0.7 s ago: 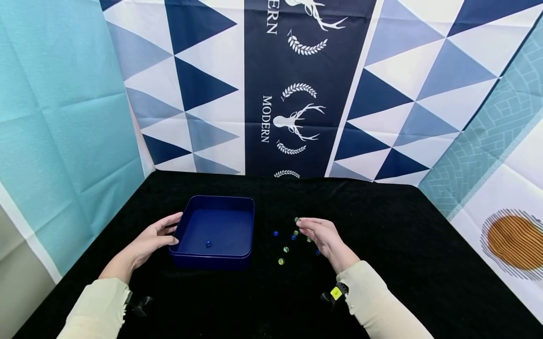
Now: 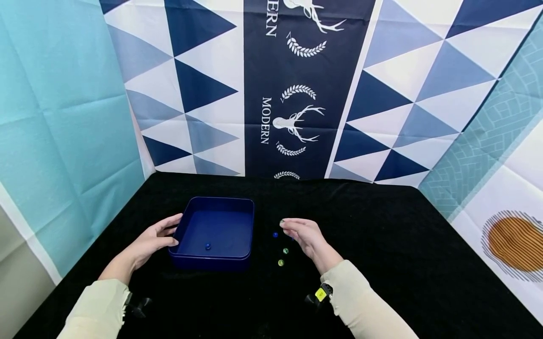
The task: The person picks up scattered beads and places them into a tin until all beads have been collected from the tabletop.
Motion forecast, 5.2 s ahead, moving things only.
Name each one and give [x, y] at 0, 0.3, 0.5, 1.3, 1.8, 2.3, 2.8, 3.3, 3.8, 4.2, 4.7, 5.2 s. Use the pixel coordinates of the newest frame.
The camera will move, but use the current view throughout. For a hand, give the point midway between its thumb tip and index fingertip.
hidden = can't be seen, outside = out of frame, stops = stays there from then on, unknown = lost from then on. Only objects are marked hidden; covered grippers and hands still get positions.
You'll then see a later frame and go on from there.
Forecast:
clear greenish glass bead: [283, 224] [272, 225] [268, 226] [253, 223] [243, 221] [229, 218] [218, 217] [203, 247] stops
right hand: [290, 223] [281, 224] [277, 225] [262, 223] [251, 220] [237, 216] [226, 215] [226, 214] [234, 219] [241, 222] [253, 229] [266, 234]

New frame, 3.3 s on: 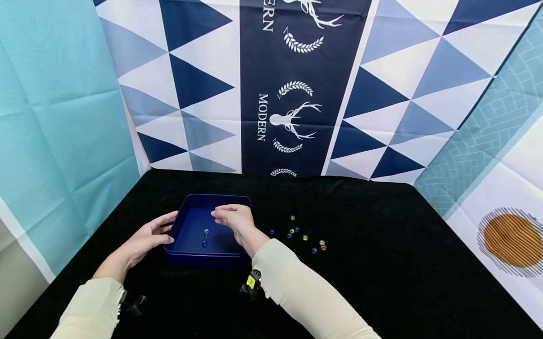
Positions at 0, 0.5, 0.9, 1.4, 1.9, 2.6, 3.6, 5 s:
right hand: [222, 211] [229, 216] [237, 219] [249, 226] [262, 231] [282, 237] [316, 239] [331, 246]

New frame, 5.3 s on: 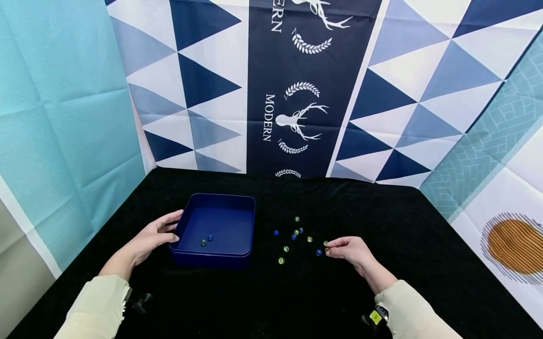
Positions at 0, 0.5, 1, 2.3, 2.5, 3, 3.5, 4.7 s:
red-orange glass bead: [327, 250] [328, 248] [323, 239] [302, 229] [299, 227] [288, 222] [273, 220] [239, 214]
right hand: [336, 250] [336, 247] [331, 237] [310, 228] [307, 226] [297, 221] [282, 219] [247, 213]

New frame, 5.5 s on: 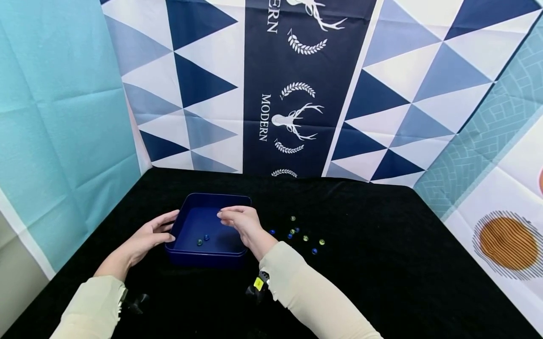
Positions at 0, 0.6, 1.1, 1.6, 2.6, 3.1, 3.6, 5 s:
red-orange glass bead: [219, 215] [205, 243] hidden hidden hidden hidden hidden hidden
right hand: [228, 213] [227, 215] [233, 218] [243, 221] [271, 232] [282, 237] [295, 239] [328, 235]

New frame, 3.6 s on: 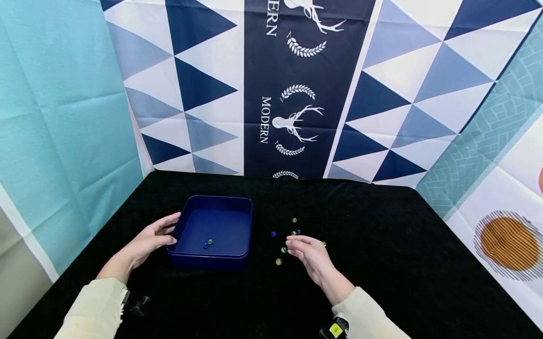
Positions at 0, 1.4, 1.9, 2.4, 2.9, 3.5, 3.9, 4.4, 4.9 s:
yellow-green glass bead: [324, 243] [324, 243] [324, 243] [324, 243] [323, 242] [324, 242] [323, 235] [314, 230] [301, 225]
right hand: [296, 240] [329, 236] [334, 235] [333, 239] [332, 243] [333, 241] [331, 235] [322, 229] [308, 223]

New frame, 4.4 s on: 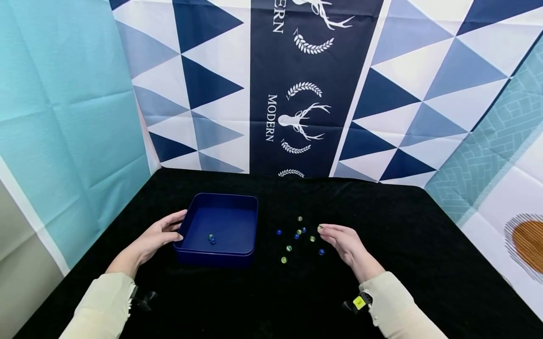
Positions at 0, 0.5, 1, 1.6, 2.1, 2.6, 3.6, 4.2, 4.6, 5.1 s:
yellow-green glass bead: [320, 230] [307, 224] [292, 220] [275, 217] [264, 219] [252, 221] [231, 219] [210, 249] stops
right hand: [328, 228] [314, 222] [299, 218] [282, 217] [272, 217] [260, 217] [237, 216] [237, 216] [244, 220] [253, 224]

